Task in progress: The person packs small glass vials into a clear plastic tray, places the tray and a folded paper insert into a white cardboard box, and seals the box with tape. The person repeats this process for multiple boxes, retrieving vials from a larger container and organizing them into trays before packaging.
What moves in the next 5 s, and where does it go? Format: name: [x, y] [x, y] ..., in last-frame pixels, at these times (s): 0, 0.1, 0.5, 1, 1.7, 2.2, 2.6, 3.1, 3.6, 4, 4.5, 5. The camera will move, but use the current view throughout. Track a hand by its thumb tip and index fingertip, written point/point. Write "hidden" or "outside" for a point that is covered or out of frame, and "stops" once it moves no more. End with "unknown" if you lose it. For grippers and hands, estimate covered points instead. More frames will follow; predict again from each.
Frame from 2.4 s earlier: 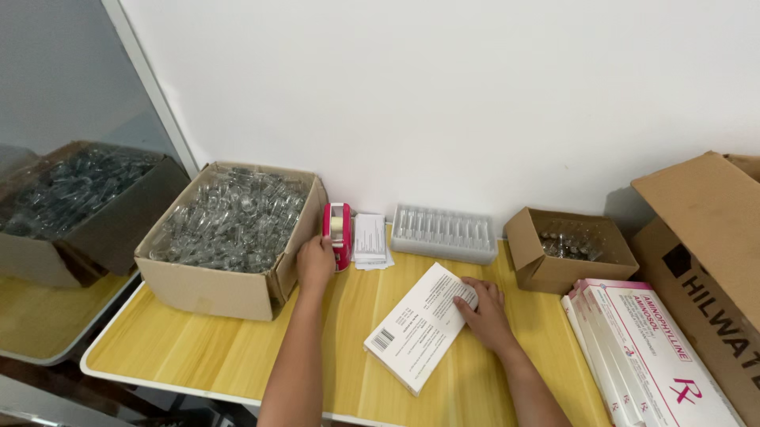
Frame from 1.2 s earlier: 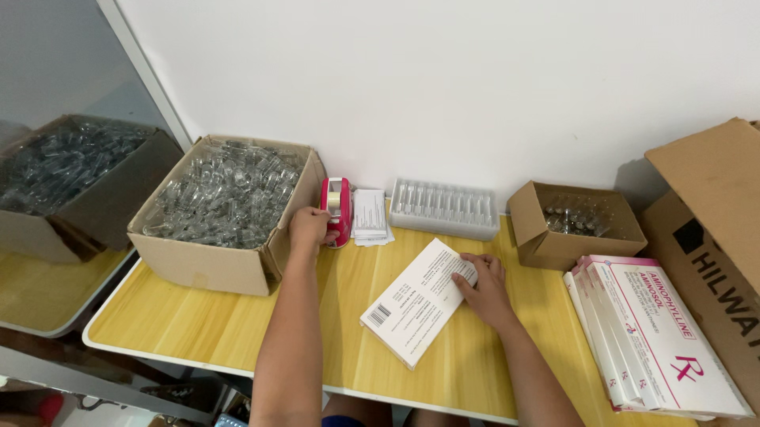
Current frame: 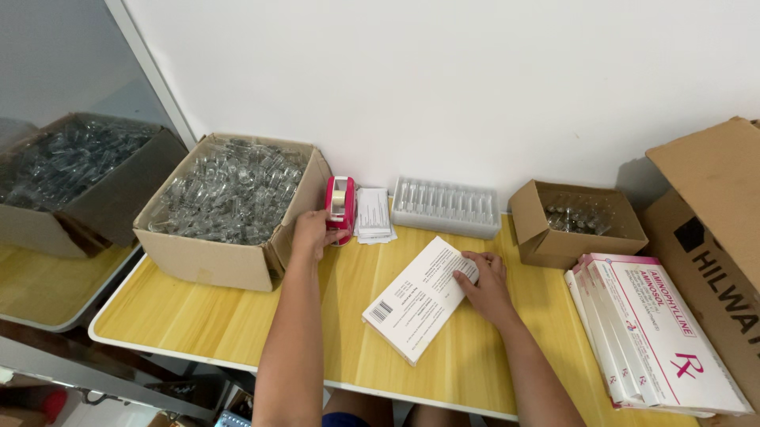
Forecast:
white and pink medicine box: [420, 299] [420, 299] [420, 299] [421, 299] [422, 299] [420, 304] [423, 305] [425, 312] [428, 314] [445, 296] [457, 281] [457, 285]
piece of clear tape: hidden hidden hidden hidden [329, 229] [374, 251] [457, 260] [491, 264] [473, 257] [480, 244] [478, 239] [471, 246]
left hand: [328, 211]/[333, 214] [326, 213]/[331, 215] [325, 219]/[329, 224] [329, 225]/[335, 230] [333, 224]/[331, 234] [381, 259]/[384, 259] [452, 261]/[454, 260] [460, 289]/[448, 251] [463, 257]/[457, 249] [462, 243]/[457, 228] [464, 248]/[455, 226] [472, 260]/[449, 234]
right hand: [456, 275]/[464, 256] [457, 275]/[464, 257] [456, 274]/[464, 255] [457, 274]/[464, 256] [457, 274]/[464, 255] [453, 271]/[463, 253] [462, 264]/[460, 265] [489, 263]/[485, 265] [487, 262]/[476, 258] [498, 255]/[484, 251] [494, 250]/[482, 243] [483, 256]/[481, 247]

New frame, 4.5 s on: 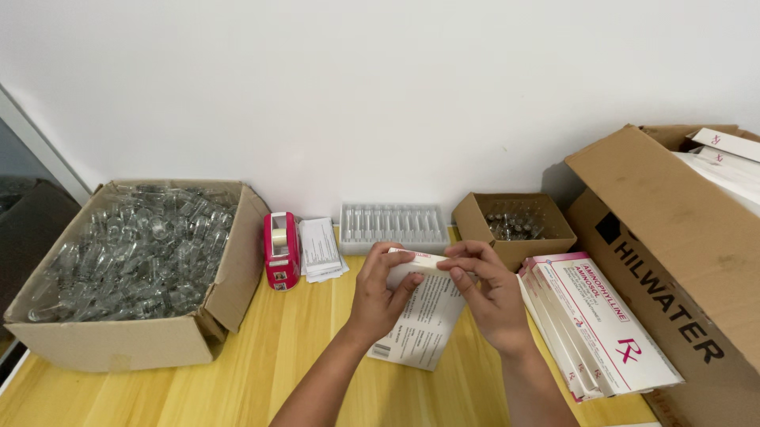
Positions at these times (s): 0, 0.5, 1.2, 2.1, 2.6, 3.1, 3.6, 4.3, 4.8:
white and pink medicine box: [422, 312] [423, 316] [423, 316] [424, 316] [431, 315] [430, 317] [429, 305] [586, 335] [613, 339]
left hand: [422, 276]/[410, 254] [433, 287]/[406, 265] [420, 281]/[406, 261] [432, 287]/[407, 269] [433, 290]/[409, 272] [433, 289]/[409, 272] [437, 289]/[426, 256] [528, 325]/[522, 306] [563, 329]/[543, 299]
right hand: [451, 273]/[439, 267] [443, 282]/[440, 273] [442, 284]/[437, 278] [443, 259]/[484, 199] [464, 250]/[446, 241] [489, 236]/[488, 246] [441, 339]/[448, 304] [623, 385]/[641, 347] [623, 379]/[619, 317]

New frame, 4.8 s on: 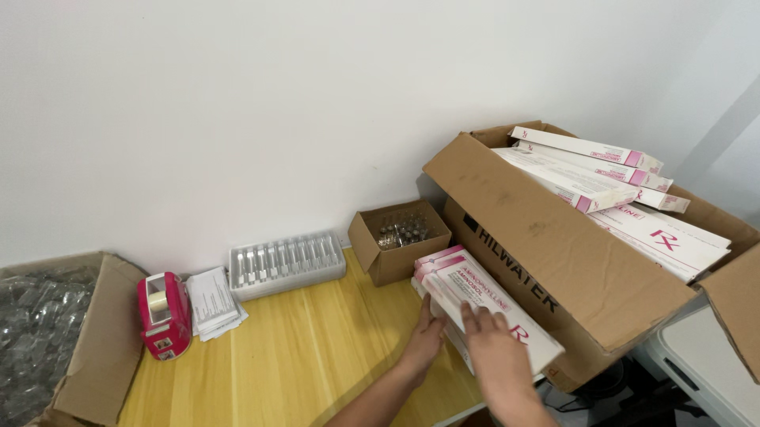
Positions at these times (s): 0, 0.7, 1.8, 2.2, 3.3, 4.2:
white and pink medicine box: [489, 314] [497, 303] [482, 292] stops
white and pink medicine box: [565, 178] [565, 178] [369, 221] [279, 308] [208, 387] [208, 387]
left hand: [442, 317]/[427, 296] [453, 286]/[434, 262] [285, 257]/[288, 231] [198, 350]/[209, 339] [255, 297]/[254, 289] [276, 308]/[270, 279]
right hand: [485, 347]/[471, 295] [484, 317]/[476, 280] [464, 229]/[454, 210] [324, 277]/[309, 268] [284, 277]/[285, 276] [285, 252]/[286, 252]

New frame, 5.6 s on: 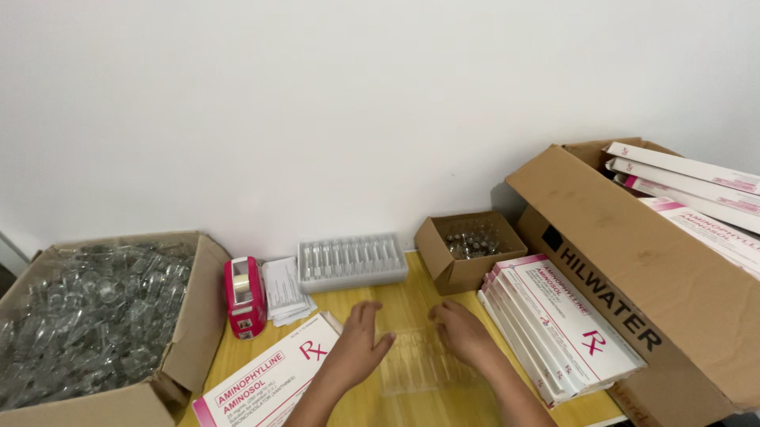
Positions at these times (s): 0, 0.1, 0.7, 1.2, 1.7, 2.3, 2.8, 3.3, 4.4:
small glass vial: hidden hidden hidden hidden [479, 233] [409, 331] [389, 363] [376, 375] [376, 375]
small glass vial: hidden hidden hidden hidden [415, 248] [367, 340] [366, 341] [365, 338] [389, 373]
left hand: [392, 334]/[377, 307] [398, 328]/[383, 295] [456, 228]/[458, 226] [463, 225]/[465, 223] [393, 219]/[394, 223] [365, 295]/[375, 308] [356, 296]/[368, 307] [349, 294]/[361, 306] [376, 366]/[373, 331]
right hand: [440, 326]/[434, 317] [445, 302]/[440, 283] [493, 225]/[487, 229] [498, 230]/[490, 233] [486, 213]/[485, 211] [420, 303]/[415, 298] [394, 337]/[388, 330] [383, 334]/[379, 325] [387, 377]/[375, 333]

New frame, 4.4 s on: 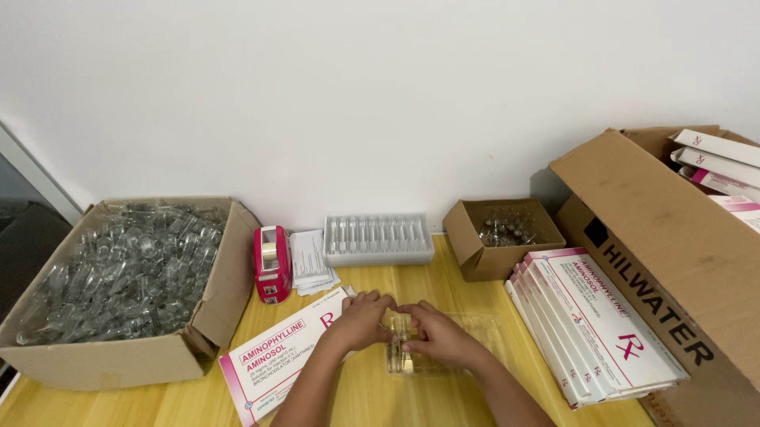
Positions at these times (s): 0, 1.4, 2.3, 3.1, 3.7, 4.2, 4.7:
small glass vial: hidden hidden [535, 259] [516, 243] [434, 292] [416, 337] [417, 350]
small glass vial: hidden hidden [545, 220] [513, 200] [398, 294] stops
left hand: [393, 343]/[393, 309] [506, 221]/[503, 226] [548, 216]/[543, 214] [494, 193]/[489, 193] [391, 271]/[399, 283] stops
right hand: [404, 354]/[396, 310] [485, 278]/[510, 248] [532, 261]/[526, 257] [521, 256]/[515, 251] [441, 290]/[438, 263] [411, 338]/[410, 310] [414, 333]/[413, 313]

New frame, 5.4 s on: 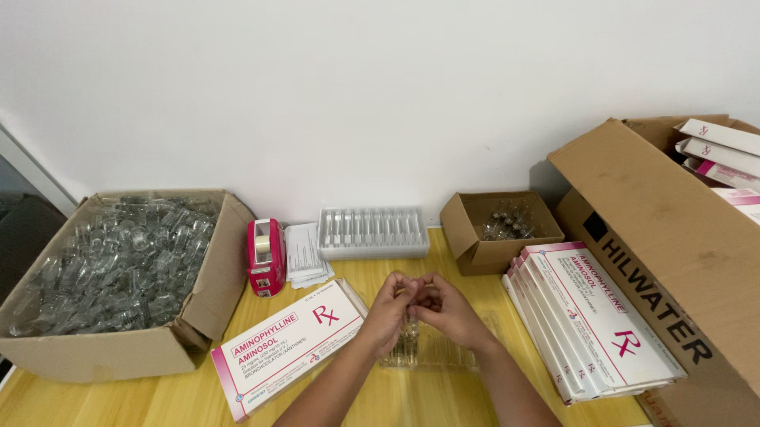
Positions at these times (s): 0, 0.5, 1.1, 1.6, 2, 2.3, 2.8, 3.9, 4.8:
small glass vial: [412, 306] [423, 335] [419, 351] [424, 349] stops
small glass vial: hidden hidden hidden hidden [509, 202] [545, 245] [531, 247] [444, 342] [439, 345]
left hand: [412, 282]/[413, 288] [405, 277]/[411, 282] [431, 246]/[427, 246] [478, 208]/[477, 210] [502, 185]/[499, 187] [560, 231]/[551, 229] [490, 209]/[487, 212] [389, 264]/[399, 281] [403, 271]/[413, 289]
right hand: [413, 310]/[413, 290] [425, 339]/[413, 308] [419, 344]/[420, 335] [475, 270]/[479, 260] [507, 257]/[522, 245] [531, 255]/[530, 248] [523, 255]/[514, 247] [432, 345]/[447, 326] [431, 356]/[441, 351]

